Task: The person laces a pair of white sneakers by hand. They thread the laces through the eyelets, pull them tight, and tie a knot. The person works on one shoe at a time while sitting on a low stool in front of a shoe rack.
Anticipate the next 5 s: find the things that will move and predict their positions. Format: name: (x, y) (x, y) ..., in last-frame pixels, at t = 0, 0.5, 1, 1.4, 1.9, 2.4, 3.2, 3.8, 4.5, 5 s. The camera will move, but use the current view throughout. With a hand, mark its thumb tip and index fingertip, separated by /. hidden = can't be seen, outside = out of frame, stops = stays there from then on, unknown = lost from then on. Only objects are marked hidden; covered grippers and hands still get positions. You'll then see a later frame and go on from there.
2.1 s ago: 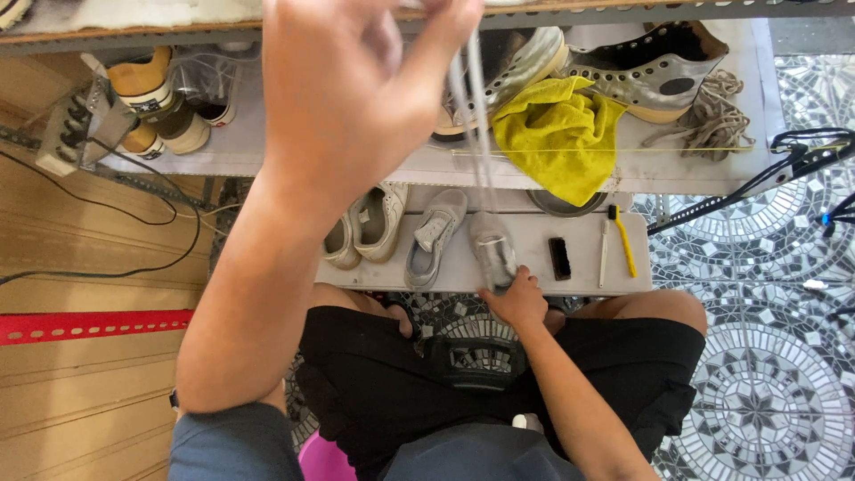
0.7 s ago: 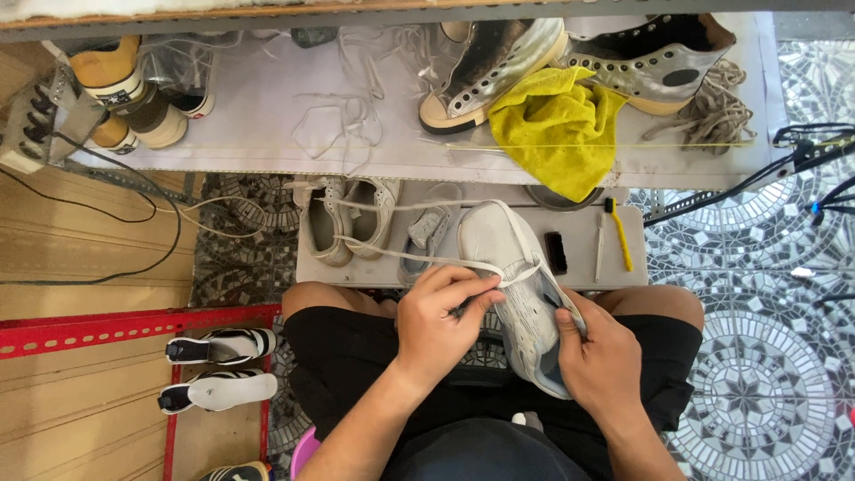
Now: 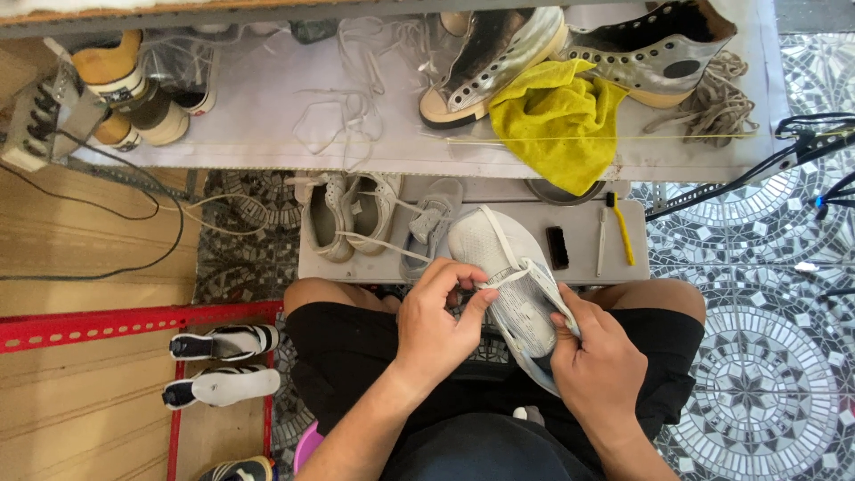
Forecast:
light grey mesh sneaker: (513, 291) (511, 292) (510, 294) (512, 292) (513, 295) (522, 294) (524, 289) (515, 265) stops
white shoelace: (497, 281) (500, 281) (497, 279) (499, 278) (495, 275) (502, 288) (507, 280) (502, 253) stops
left hand: (493, 291)/(485, 283) (499, 292)/(487, 290) (493, 292)/(490, 277) (499, 285)/(490, 290) (503, 282)/(496, 285) (519, 299)/(494, 291) (501, 292)/(509, 287) (494, 264)/(491, 261) (494, 257)/(491, 259) (478, 254)/(490, 251)
right hand: (565, 313)/(562, 285) (578, 335)/(560, 285) (570, 331)/(554, 287) (568, 331)/(551, 286) (569, 327)/(549, 284) (590, 325)/(567, 278) (586, 315)/(563, 273) (556, 308)/(554, 271) (557, 303)/(556, 270) (560, 296)/(556, 262)

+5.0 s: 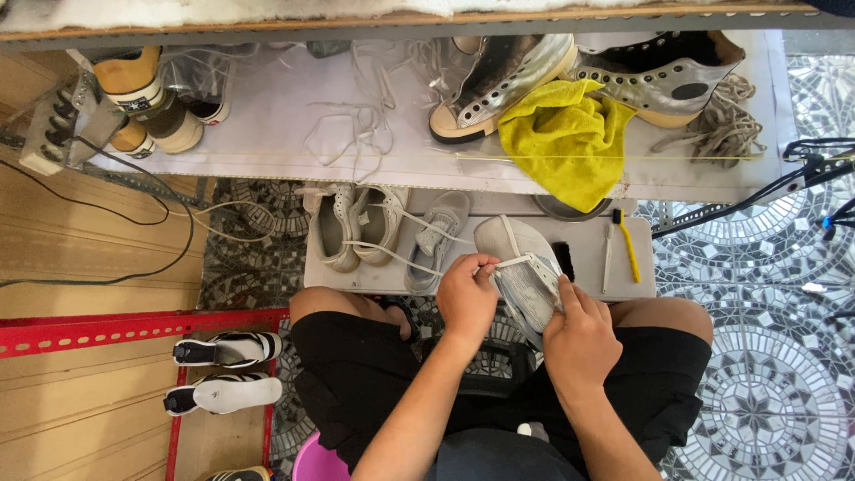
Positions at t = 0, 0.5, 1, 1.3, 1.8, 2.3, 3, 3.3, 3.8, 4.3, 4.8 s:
light grey mesh sneaker: (522, 274) (528, 277) (536, 273) (535, 266) (527, 264) (527, 266) (537, 274) (541, 270) (537, 266) (523, 272) (528, 278)
left hand: (485, 269)/(497, 266) (491, 269)/(497, 263) (508, 276)/(499, 271) (499, 258)/(500, 259) (490, 257)/(493, 251) (497, 257)/(501, 259) (489, 272)/(493, 266) (510, 278)/(506, 278) (503, 269)/(503, 266) (483, 261)/(489, 275) (488, 274)/(499, 280)
right hand: (566, 313)/(563, 279) (572, 300)/(573, 282) (582, 304)/(586, 280) (580, 309)/(579, 278) (570, 311)/(566, 277) (570, 300)/(574, 279) (588, 293)/(586, 280) (594, 298)/(593, 277) (587, 298)/(588, 279) (569, 297)/(569, 280) (571, 297)/(571, 282)

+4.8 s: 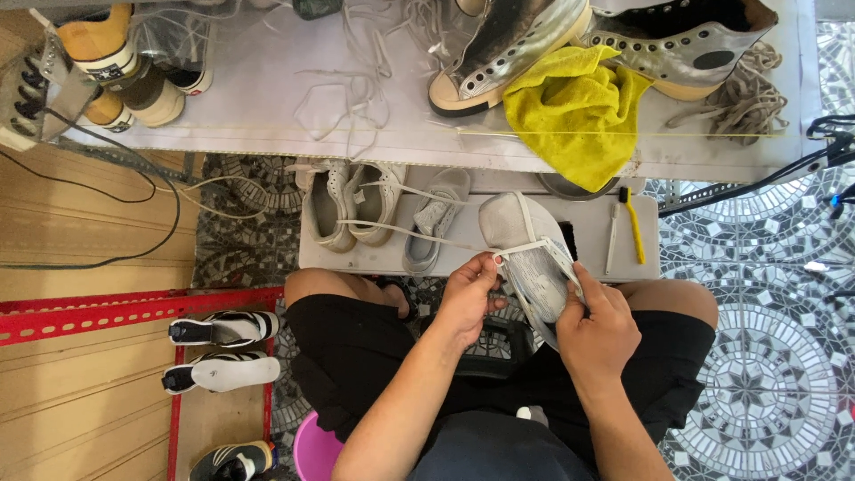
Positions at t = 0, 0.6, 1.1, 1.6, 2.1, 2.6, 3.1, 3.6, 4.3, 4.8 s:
light grey mesh sneaker: (532, 262) (530, 260) (526, 264) (523, 268) (520, 271) (517, 272) stops
left hand: (490, 257)/(501, 263) (500, 262)/(496, 255) (493, 264)/(490, 260) (495, 256)/(490, 250) (499, 255)/(492, 249) (485, 254)/(491, 243) (500, 257)/(498, 246) (508, 271)/(500, 261) (504, 256)/(495, 258) (516, 259)/(504, 261)
right hand: (577, 283)/(577, 267) (571, 283)/(574, 269) (568, 288)/(570, 272) (560, 290)/(563, 275) (555, 293)/(560, 276) (555, 296)/(558, 278) (555, 299)/(560, 281) stops

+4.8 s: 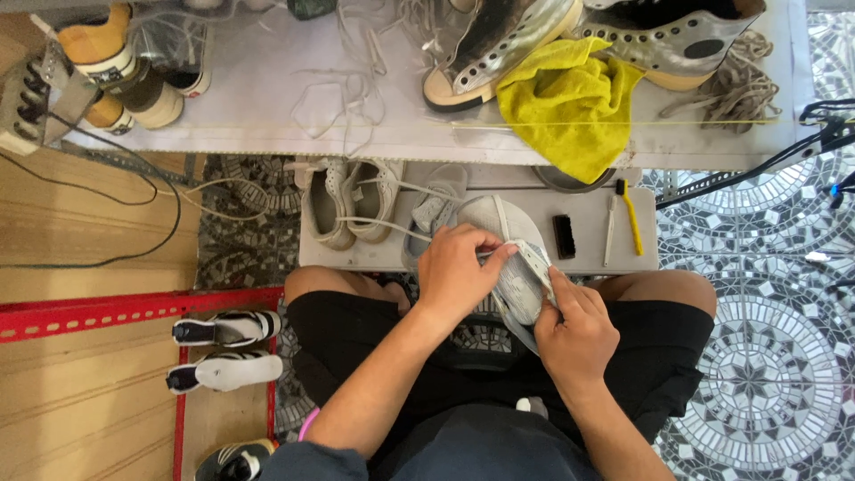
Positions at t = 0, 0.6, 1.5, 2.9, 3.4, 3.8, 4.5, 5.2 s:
light grey mesh sneaker: (514, 267) (502, 265) (491, 238) (492, 246) (492, 248) (492, 248) (493, 245) (473, 232)
white shoelace: (505, 238) (434, 205) (454, 202) (488, 219) (488, 222) (485, 219) (500, 216) (520, 212)
left hand: (511, 248)/(500, 250) (498, 241)/(497, 244) (509, 214)/(502, 222) (476, 225)/(470, 226) (468, 221)/(471, 220) (473, 227)/(468, 228) (490, 251)/(469, 255) (454, 242)/(448, 242)
right hand: (552, 290)/(551, 274) (528, 284)/(529, 261) (505, 262)/(509, 248) (502, 224)/(510, 225) (509, 221)/(505, 221) (496, 226)/(502, 227) (514, 209)/(516, 206) (565, 229)/(586, 242)

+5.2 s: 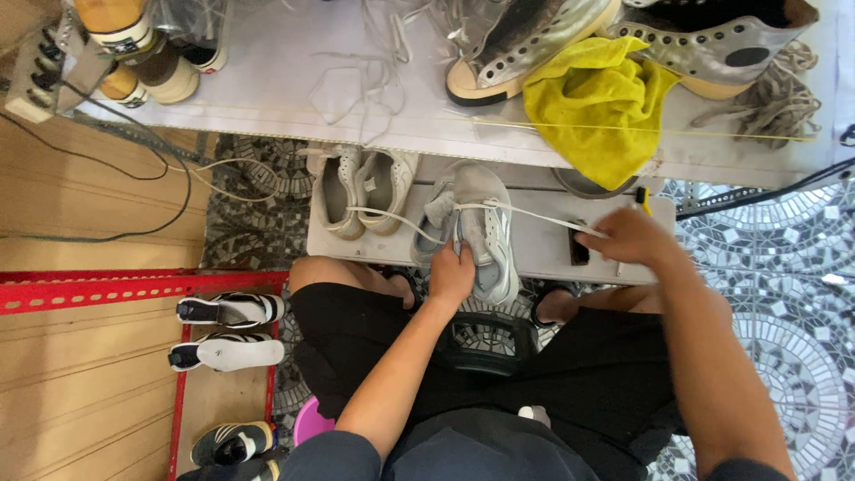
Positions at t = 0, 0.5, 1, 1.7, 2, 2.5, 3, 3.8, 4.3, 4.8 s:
light grey mesh sneaker: (485, 232) (502, 246) stops
white shoelace: (534, 215) (577, 239) (603, 298) (593, 198) (581, 213) (544, 208) (509, 238) (592, 284) (586, 310) (549, 297)
left hand: (464, 241)/(457, 241) (492, 249)/(485, 259) (484, 226)/(484, 227) (511, 232)/(507, 229) (513, 228)/(512, 225) (521, 225)/(514, 224) (503, 249)/(500, 264) (503, 244)/(486, 222) (497, 242)/(485, 214) (496, 223)/(489, 228)
right hand: (581, 237)/(601, 251) (689, 262)/(687, 280) (666, 230)/(666, 214) (606, 209)/(601, 201) (590, 215)/(585, 213) (564, 193)/(561, 192) (512, 273)/(523, 238) (642, 332)/(631, 327) (662, 396)/(633, 377) (606, 337)/(590, 326)

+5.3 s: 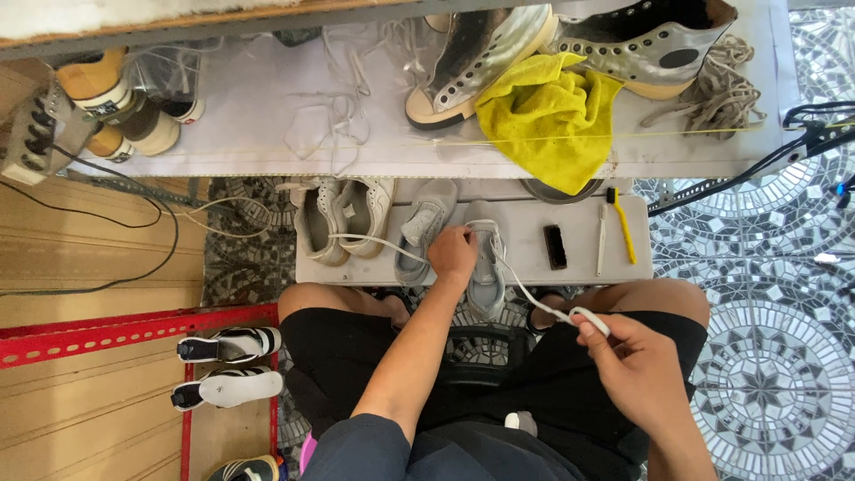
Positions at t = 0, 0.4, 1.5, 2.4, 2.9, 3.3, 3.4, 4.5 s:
light grey mesh sneaker: (484, 259) (486, 257) (485, 255) (465, 299) (465, 299) (465, 299) (468, 267) (478, 249)
white shoelace: (529, 297) (525, 279) (494, 243) (457, 203) (480, 172) (511, 211) (506, 212) (515, 318)
left hand: (474, 231)/(471, 235) (477, 234)/(477, 224) (491, 230)/(488, 240) (469, 223)/(485, 239) (517, 194)/(505, 195) (494, 263)/(472, 242) (517, 279)/(478, 248) (515, 261)/(493, 243)
right hand: (586, 326)/(574, 318) (580, 282)/(566, 288) (493, 275)/(506, 280) (580, 225)/(552, 232) (500, 191)/(487, 212) (516, 168)/(506, 176) (510, 165)/(500, 172) (555, 343)/(546, 349)

